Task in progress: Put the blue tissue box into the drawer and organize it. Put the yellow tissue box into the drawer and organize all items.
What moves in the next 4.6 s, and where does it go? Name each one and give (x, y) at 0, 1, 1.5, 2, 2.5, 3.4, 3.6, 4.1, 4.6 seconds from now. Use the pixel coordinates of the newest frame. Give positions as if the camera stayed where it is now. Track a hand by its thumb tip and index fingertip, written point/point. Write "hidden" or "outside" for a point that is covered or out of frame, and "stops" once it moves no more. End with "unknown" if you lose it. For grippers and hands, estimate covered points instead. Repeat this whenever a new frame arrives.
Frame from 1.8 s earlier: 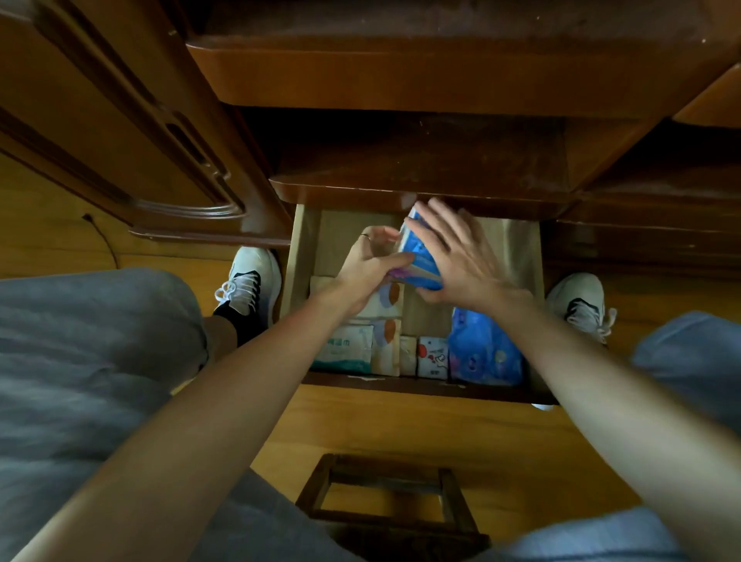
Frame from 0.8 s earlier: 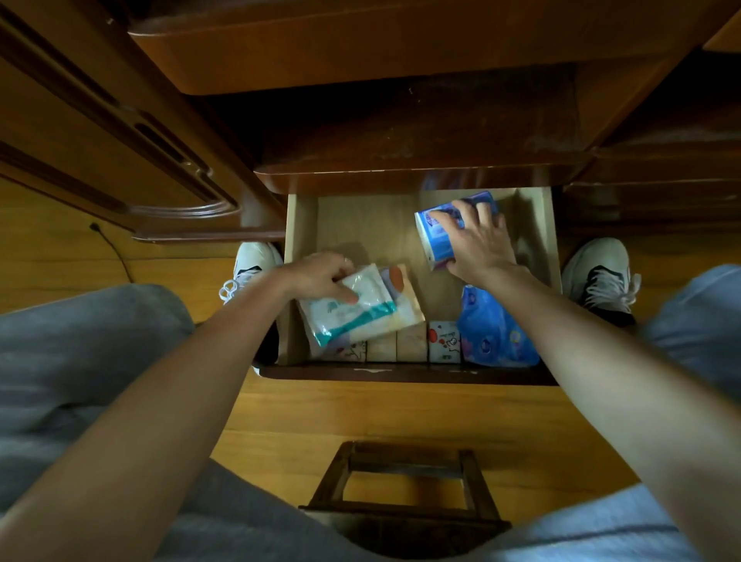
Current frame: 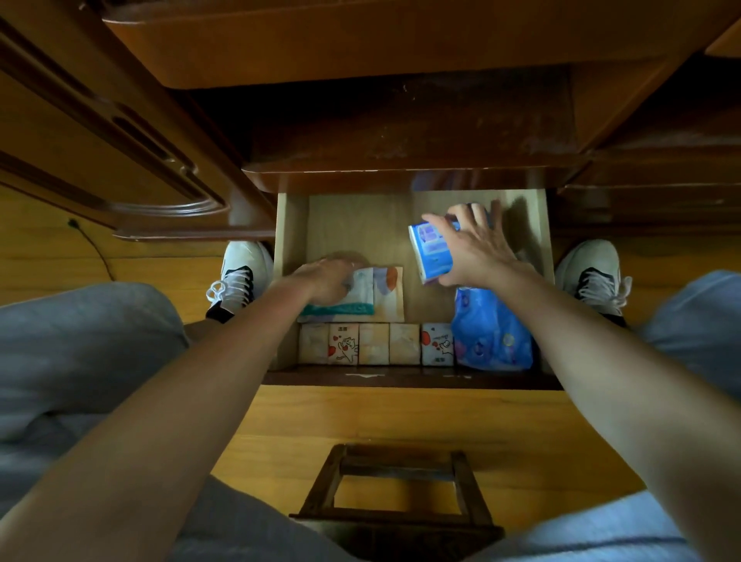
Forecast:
blue rectangular tissue pack: (435, 249) (425, 282) (429, 282) (426, 260) (438, 238) (431, 283) stops
teal and orange wet wipe packs: (354, 294) (365, 295) (362, 306) (335, 304) stops
left hand: (350, 286)/(360, 282) (373, 312)/(370, 260) (394, 288)/(384, 255) (442, 261)/(410, 224) (412, 223)/(428, 231) (390, 296)/(393, 272) (389, 297)/(390, 267) (389, 55)/(415, 36) unknown
right hand: (430, 286)/(433, 215) (409, 309)/(407, 234) (472, 312)/(468, 283) (468, 264)/(448, 237) (444, 233)/(437, 233) (427, 272)/(453, 251) (428, 270)/(461, 240) outside unknown

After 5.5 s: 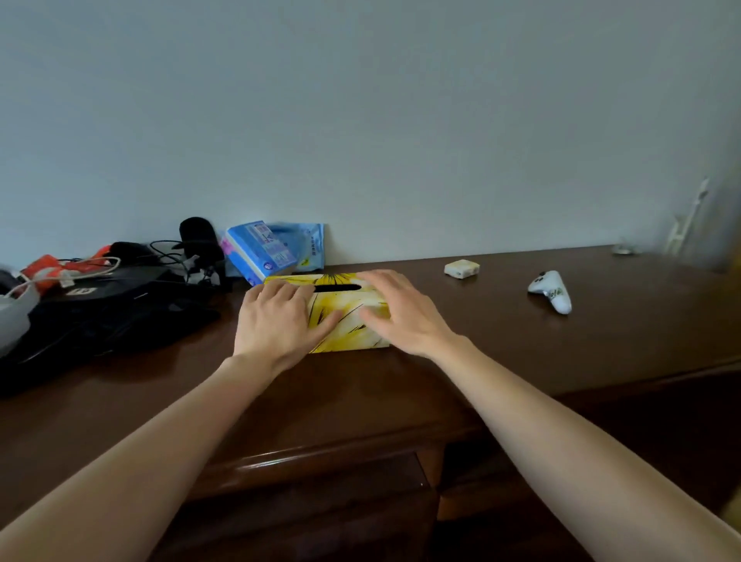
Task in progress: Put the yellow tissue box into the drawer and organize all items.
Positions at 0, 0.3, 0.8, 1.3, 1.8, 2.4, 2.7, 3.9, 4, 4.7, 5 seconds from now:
yellow tissue box: (332, 311) (354, 295) (365, 273) (357, 309) outside outside outside outside outside outside outside
small beige pocket tissue pack: (461, 269) (461, 269) (466, 263) (425, 314) outside outside outside outside outside outside outside
left hand: (336, 307)/(308, 293) (369, 289)/(340, 281) (377, 266)/(348, 268) (383, 302)/(347, 293) outside outside outside outside outside outside outside
right hand: (362, 305)/(359, 274) (425, 280)/(433, 270) (431, 267)/(443, 272) (417, 325)/(418, 330) outside/(398, 539) outside outside outside outside outside outside

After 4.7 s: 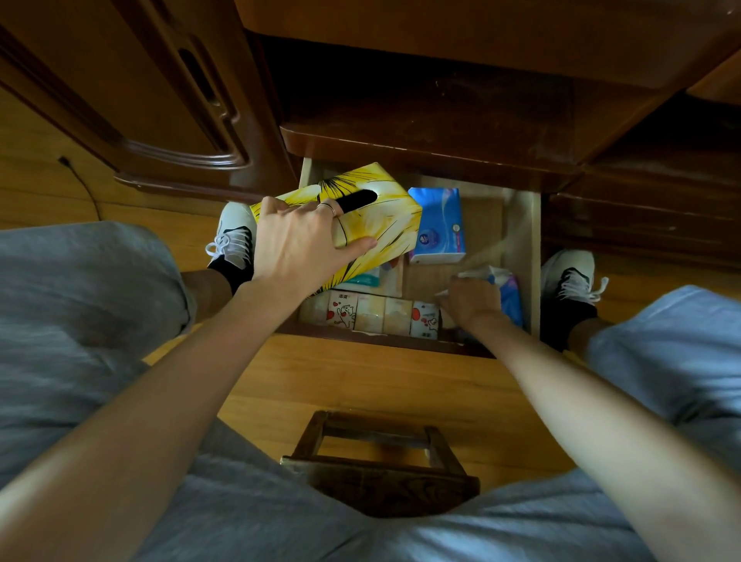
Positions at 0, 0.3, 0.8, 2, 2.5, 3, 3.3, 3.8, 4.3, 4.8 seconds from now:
blue rectangular tissue pack: (439, 225) (439, 225) (439, 225) (439, 225) (439, 225) (439, 225) (439, 225) (432, 222) (444, 235) (504, 274)
yellow tissue box: (345, 222) (346, 223) (349, 229) (354, 223) (349, 227) (345, 214) (343, 213) (343, 206) (349, 203) (353, 207)
crumpled blue soft tissue pack: (505, 297) (505, 297) (505, 297) (492, 312) (496, 296) (498, 232) (486, 205) (503, 216) stops
left hand: (376, 236)/(346, 197) (378, 237)/(348, 197) (378, 242)/(349, 210) (383, 235)/(352, 202) (378, 240)/(349, 202) (378, 228)/(346, 192) (372, 231)/(340, 190) (372, 238)/(344, 208) (369, 227)/(362, 220) (456, 302)/(464, 280)
right hand: (441, 292)/(456, 295) (458, 316)/(448, 295) (446, 326)/(446, 306) (483, 325)/(482, 268) (490, 262)/(496, 255) (517, 226)/(545, 214) (470, 227)/(513, 197) (427, 266)/(438, 193) (452, 278)/(438, 191) (504, 325)/(514, 231)

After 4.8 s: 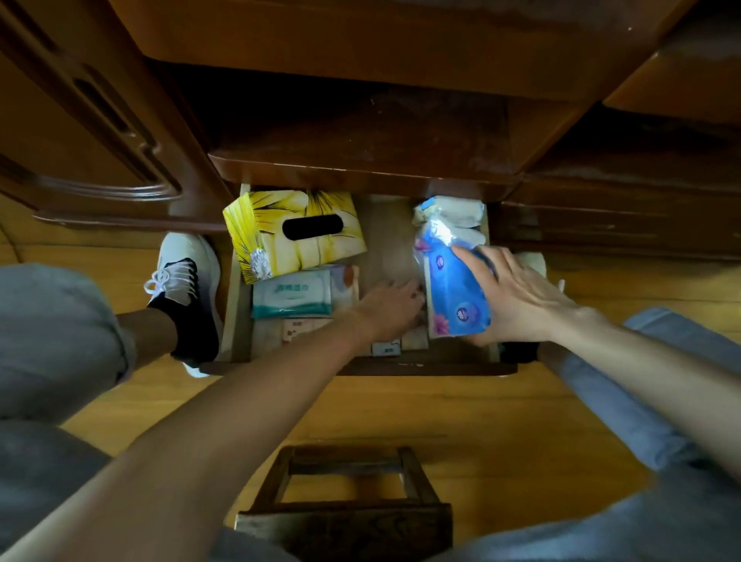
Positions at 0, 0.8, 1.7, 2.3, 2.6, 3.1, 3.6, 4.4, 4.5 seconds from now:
blue rectangular tissue pack: (456, 290) (427, 312) (438, 327) stops
small beige pocket tissue pack: (415, 338) (415, 338) (392, 351) (379, 341) (380, 341) (389, 341) stops
beige pocket tissue pack with red cartoon: (301, 330) (301, 330) (277, 341) (278, 339) (261, 322) (202, 321) (192, 314) (328, 311) (345, 326)
left hand: (414, 320)/(421, 296) (394, 340)/(392, 306) (271, 331)/(268, 315) (266, 327)/(271, 308) (254, 318)/(261, 292) (209, 310)/(205, 291) (204, 305)/(202, 290) (324, 315)/(313, 295) (344, 324)/(334, 299)
right hand: (462, 341)/(462, 244) (435, 356)/(421, 275) (366, 335)/(370, 316) (385, 337)/(389, 318) (386, 345)/(390, 315) (306, 331)/(298, 321) (282, 335)/(253, 335) (354, 285)/(351, 255) (349, 308)/(343, 274)

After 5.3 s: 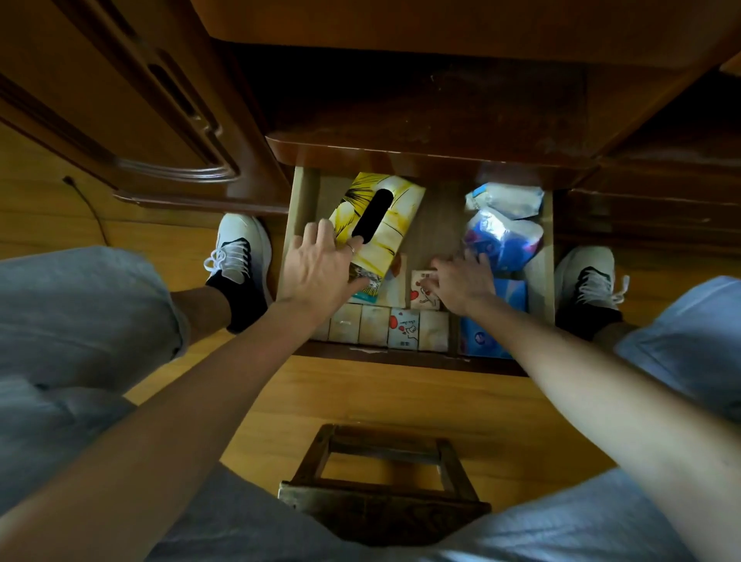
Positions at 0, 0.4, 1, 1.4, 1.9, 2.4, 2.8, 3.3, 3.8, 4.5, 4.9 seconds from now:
teal and orange wet wipe packs: (376, 290) (376, 290) (376, 290) (376, 290) (353, 282) (332, 274) (336, 269) (376, 216) (438, 232) (410, 232) (342, 213)
yellow tissue box: (373, 225) (363, 229) (420, 287) (356, 308) (289, 277) (215, 266) (221, 269) (304, 276) (367, 308) (356, 308) (356, 309)
left hand: (367, 279)/(353, 236) (372, 283)/(355, 244) (287, 226)/(265, 203) (332, 282)/(314, 248) (228, 257)/(253, 209) (153, 259)/(153, 213) (169, 260)/(163, 216) (251, 259)/(263, 214) (315, 292)/(332, 260) (327, 291)/(325, 257) (334, 287)/(325, 262)
right hand: (420, 280)/(434, 276) (421, 245)/(438, 237) (437, 295)/(418, 228) (378, 306)/(338, 263) (362, 263)/(362, 249) (345, 299)/(336, 251) (350, 301)/(339, 242) (373, 251)/(374, 186) (432, 266)/(442, 197) (409, 265)/(411, 200) (355, 252)/(344, 185)

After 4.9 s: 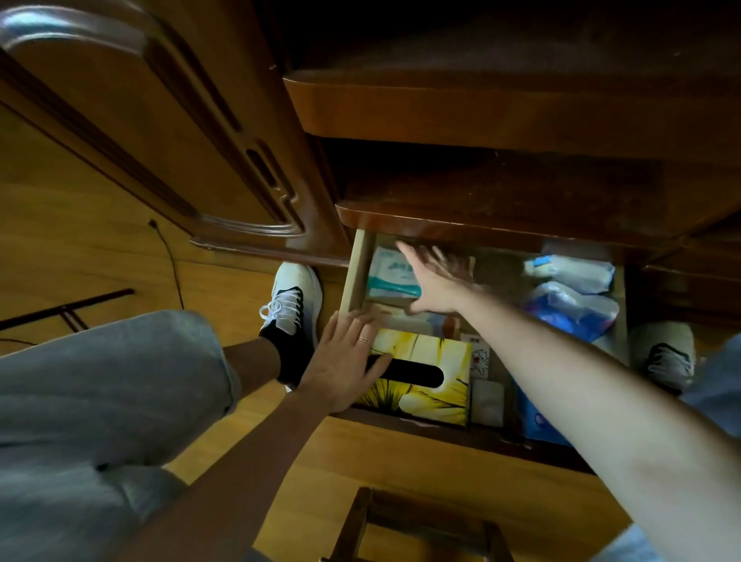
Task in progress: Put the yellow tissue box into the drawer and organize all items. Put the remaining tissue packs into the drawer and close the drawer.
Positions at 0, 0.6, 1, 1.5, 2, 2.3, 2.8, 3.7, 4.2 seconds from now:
teal and orange wet wipe packs: (399, 276) (395, 284) (425, 297) stops
crumpled blue soft tissue pack: (571, 299) (571, 299) (571, 299) (561, 305) (525, 294) (519, 306) (522, 316) (564, 329) (564, 329)
left hand: (388, 350)/(379, 323) (386, 348)/(379, 323) (393, 311)/(393, 286) (451, 297)/(458, 295) (424, 320)/(427, 313) (425, 321)/(425, 315) (410, 346)/(410, 322) (405, 355)/(408, 322) (464, 220)/(486, 186)
right hand: (407, 311)/(401, 245) (395, 280)/(410, 246) (477, 299)/(470, 277) (560, 332)/(586, 262) (532, 282)/(551, 291) (542, 296)/(577, 258) (510, 298)/(505, 276) (481, 332)/(487, 278) (649, 218)/(619, 180)

